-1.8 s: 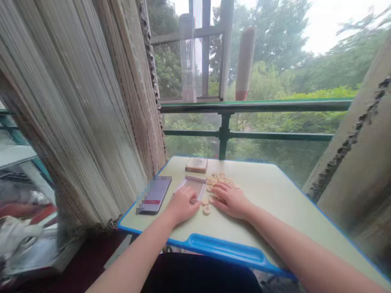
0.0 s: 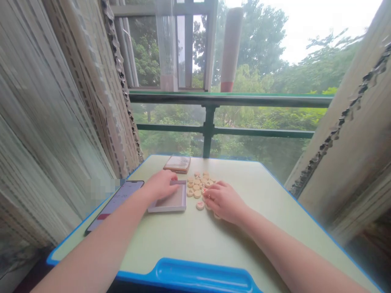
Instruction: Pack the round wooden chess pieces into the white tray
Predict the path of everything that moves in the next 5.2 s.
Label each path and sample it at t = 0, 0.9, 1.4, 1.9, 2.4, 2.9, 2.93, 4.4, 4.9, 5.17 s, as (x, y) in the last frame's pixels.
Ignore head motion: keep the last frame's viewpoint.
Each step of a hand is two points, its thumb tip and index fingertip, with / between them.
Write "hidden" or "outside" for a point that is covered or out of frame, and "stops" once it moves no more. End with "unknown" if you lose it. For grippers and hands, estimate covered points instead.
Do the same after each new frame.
white square tray: (169, 196) (174, 212) (177, 216) stops
left hand: (178, 186)/(177, 183) (185, 190)/(183, 193) (184, 189)/(181, 194) (178, 191)/(184, 193) (179, 191)/(183, 193) (179, 191)/(183, 193) (179, 191)/(183, 193) (187, 192)/(189, 193) stops
right hand: (207, 200)/(207, 203) (214, 195)/(213, 198) (218, 196)/(213, 199) (217, 204)/(215, 203) (222, 208)/(210, 207) (216, 205)/(211, 207) (215, 203)/(211, 205) (211, 195)/(210, 193) (214, 193)/(209, 197) (218, 188)/(215, 187)

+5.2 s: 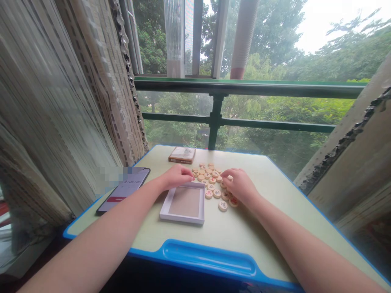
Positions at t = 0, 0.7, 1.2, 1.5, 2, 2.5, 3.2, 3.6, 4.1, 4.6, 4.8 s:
left hand: (193, 179)/(194, 181) (193, 180)/(194, 182) (193, 178)/(193, 182) (193, 178)/(193, 182) (196, 176)/(199, 175) (201, 179)/(200, 181) (201, 178)/(201, 179) (200, 178)/(200, 179) (201, 179)/(200, 180) (199, 175)/(199, 178) (199, 175)/(199, 179)
right hand: (225, 177)/(221, 177) (218, 180)/(218, 179) (218, 181)/(216, 182) (222, 178)/(218, 177) (222, 175)/(221, 175) (225, 177)/(219, 173) (233, 177)/(231, 176) (240, 169)/(234, 170) (242, 174)/(238, 173) (236, 176)/(232, 175) (233, 172)/(232, 176)

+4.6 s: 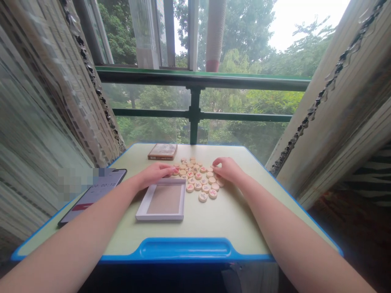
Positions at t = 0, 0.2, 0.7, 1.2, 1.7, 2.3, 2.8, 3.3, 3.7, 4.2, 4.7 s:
white square tray: (163, 199) (163, 199) (163, 199) (163, 207) (161, 208) (159, 209) (161, 212) stops
left hand: (178, 169)/(179, 173) (178, 169)/(179, 173) (176, 170)/(177, 178) (181, 188)/(174, 186) (181, 186)/(176, 186) (183, 185)/(180, 185) (181, 188)/(181, 186) stops
right hand: (215, 167)/(213, 166) (213, 163)/(212, 167) (213, 164)/(209, 164) (211, 168)/(208, 169) (215, 169)/(211, 168) (217, 171)/(211, 172) (210, 175)/(207, 173) (215, 174)/(208, 177) (213, 175)/(208, 175) (212, 180)/(210, 177) (218, 183)/(212, 180)

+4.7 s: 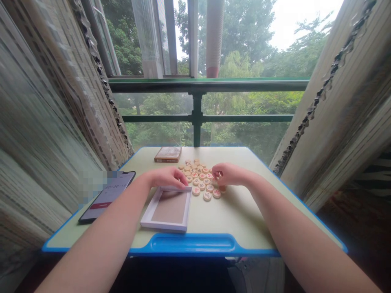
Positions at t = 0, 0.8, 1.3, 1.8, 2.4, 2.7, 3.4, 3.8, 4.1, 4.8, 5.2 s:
left hand: (185, 189)/(186, 186) (187, 189)/(187, 187) (187, 190)/(188, 188) (186, 190)/(188, 188) (186, 190)/(188, 188) (186, 190)/(188, 188) (186, 190)/(187, 188) (184, 172)/(184, 172) (181, 172)/(184, 171) (177, 170)/(181, 171) (173, 168)/(179, 170)
right hand: (222, 183)/(216, 181) (225, 192)/(221, 187) (220, 189)/(214, 184) (216, 183)/(217, 185) (227, 187)/(219, 182) (226, 189)/(221, 182) (224, 187)/(223, 184) (223, 189)/(222, 187) (227, 185)/(222, 184) (196, 173)/(193, 174) (187, 173)/(189, 173)

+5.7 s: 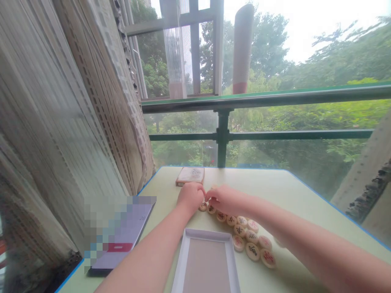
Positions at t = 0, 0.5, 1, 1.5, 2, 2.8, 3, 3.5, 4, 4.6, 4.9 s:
round wooden chess piece: (206, 198) (215, 194) (216, 194) stops
right hand: (213, 200)/(209, 205) (218, 198)/(215, 199) (217, 192)/(218, 198) (223, 196)/(228, 195) (226, 190)/(229, 195) (230, 192)/(228, 191) (228, 187)/(227, 192) (226, 192)/(226, 191) (229, 201)/(227, 200) (232, 201)/(227, 195) (235, 203)/(229, 197)

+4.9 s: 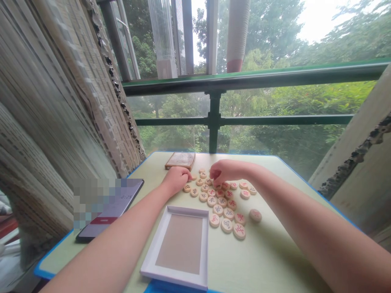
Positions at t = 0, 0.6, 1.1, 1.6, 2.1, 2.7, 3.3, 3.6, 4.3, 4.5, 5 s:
left hand: (185, 176)/(192, 180) (186, 176)/(192, 180) (185, 176)/(192, 179) (185, 176)/(192, 180) (186, 177)/(192, 180) (186, 176)/(192, 181) (186, 176)/(192, 180) (186, 176)/(192, 180) (187, 173)/(194, 173) (193, 175)/(195, 175) (193, 171)/(193, 176)
right hand: (217, 184)/(213, 179) (219, 181)/(217, 177) (215, 175)/(221, 181) (224, 178)/(222, 175) (219, 174)/(222, 179) (222, 170)/(222, 173) (216, 170)/(211, 169) (215, 166)/(211, 166) (208, 167)/(205, 165) (200, 174)/(198, 173) (211, 170)/(208, 171)

